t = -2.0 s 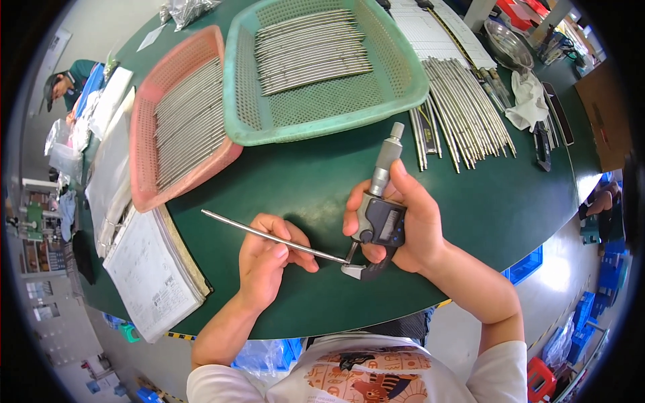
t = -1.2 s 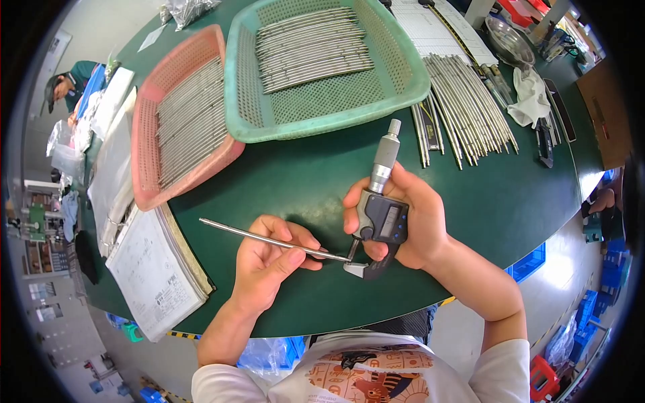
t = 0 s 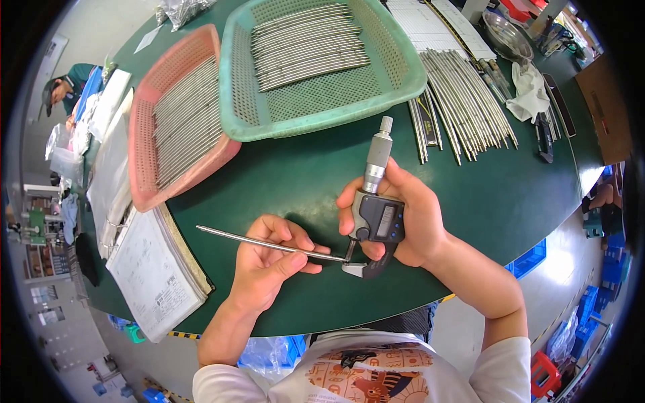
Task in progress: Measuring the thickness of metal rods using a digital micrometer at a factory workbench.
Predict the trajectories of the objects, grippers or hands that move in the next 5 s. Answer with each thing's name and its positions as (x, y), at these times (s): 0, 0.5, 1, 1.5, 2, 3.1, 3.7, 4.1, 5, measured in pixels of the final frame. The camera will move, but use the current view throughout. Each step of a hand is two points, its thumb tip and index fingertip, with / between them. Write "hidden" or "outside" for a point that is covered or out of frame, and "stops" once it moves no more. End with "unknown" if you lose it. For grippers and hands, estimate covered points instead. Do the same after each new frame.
digital micrometer: (376, 212) (376, 213) (382, 201) (380, 209) (379, 211) (372, 213) (351, 219) (343, 220) (370, 201)
thin steel rod: (271, 246) (272, 248) (242, 259) (273, 235) (276, 233) (274, 235) (461, 110) (447, 110) hidden
left hand: (303, 254)/(288, 236) (301, 259)/(291, 234) (257, 272)/(275, 251) (292, 245)/(272, 210) (299, 242)/(279, 209) (300, 244)/(280, 210) (478, 138)/(475, 122) (467, 108)/(451, 95) (189, 122)/(191, 123)
right hand: (391, 156)/(345, 202) (389, 155)/(349, 206) (400, 148)/(349, 187) (398, 156)/(351, 197) (398, 157)/(350, 199) (393, 156)/(341, 202) (359, 160)/(326, 202) (347, 174)/(316, 201) (385, 152)/(344, 189)

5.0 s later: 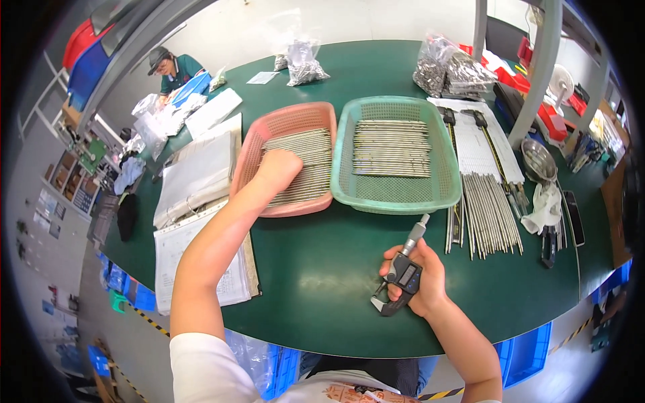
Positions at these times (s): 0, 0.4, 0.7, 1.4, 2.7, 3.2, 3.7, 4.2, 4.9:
thin steel rod: hidden (296, 188) (332, 261) (333, 265) stops
left hand: (288, 168)/(288, 170) (304, 187)/(306, 188) (338, 262)/(340, 260) (342, 268)/(343, 266) (347, 281)/(345, 268) (297, 239)/(343, 265) (349, 285)/(339, 276) (353, 281)/(343, 274) (356, 286)/(352, 262)

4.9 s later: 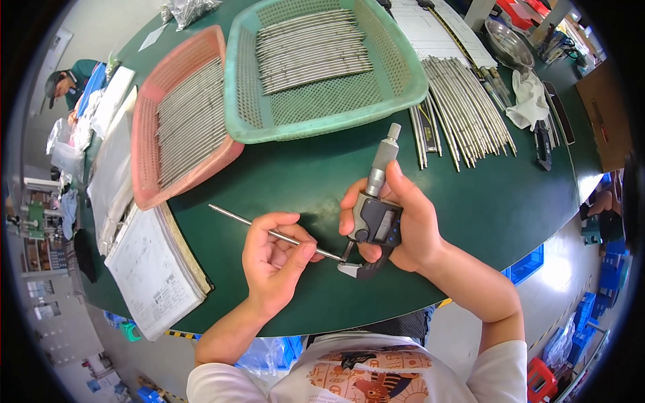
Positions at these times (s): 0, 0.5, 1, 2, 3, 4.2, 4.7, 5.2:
left hand: (312, 248)/(295, 217) (311, 255)/(298, 218) (312, 252)/(300, 217) (314, 254)/(304, 219) (315, 256)/(305, 230) stops

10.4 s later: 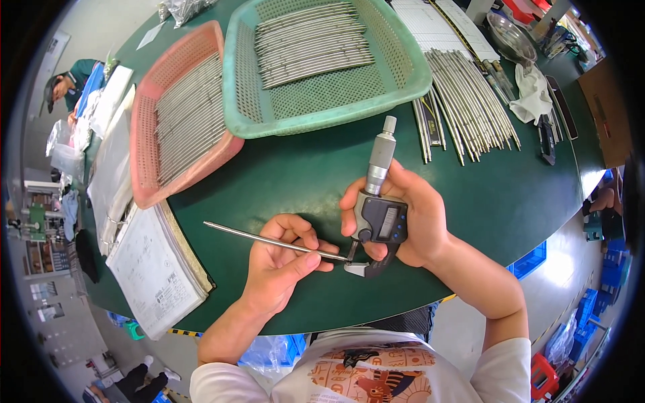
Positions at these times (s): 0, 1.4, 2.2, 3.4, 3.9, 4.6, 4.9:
digital micrometer: (379, 213) (375, 212) (372, 207) (366, 206) (409, 182) (342, 160) (340, 173)
left hand: (318, 256)/(307, 226) (309, 256)/(301, 225) (316, 27)/(324, 33) (300, 238)/(292, 216) (364, 228)/(367, 200) (305, 193)/(314, 182) (295, 201)/(315, 195)
right hand: (394, 157)/(348, 202) (391, 157)/(344, 203) (384, 158)/(342, 197) (397, 165)/(361, 179) (446, 151)/(404, 155) (364, 141)/(328, 161) (361, 142)/(329, 167)

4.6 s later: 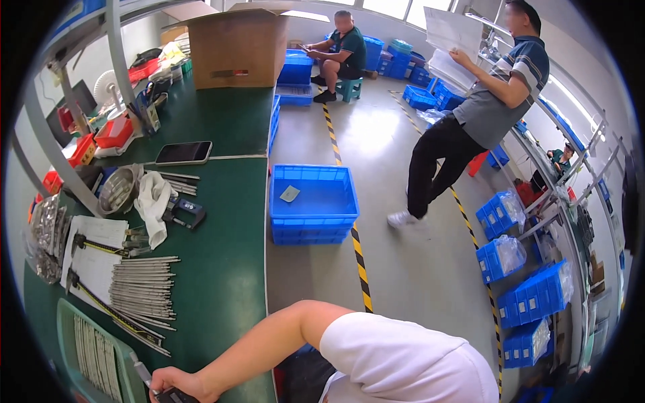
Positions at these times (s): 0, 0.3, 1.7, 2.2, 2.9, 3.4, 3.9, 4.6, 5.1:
digital micrometer: (169, 394) (176, 400) outside outside outside outside outside outside (213, 398)
right hand: (152, 386)/outside (154, 386)/outside outside (169, 363)/(171, 360) (170, 374)/(179, 363) (173, 375)/(171, 366) (195, 379)/(189, 368) (170, 379)/(180, 370) (192, 375)/(187, 368)

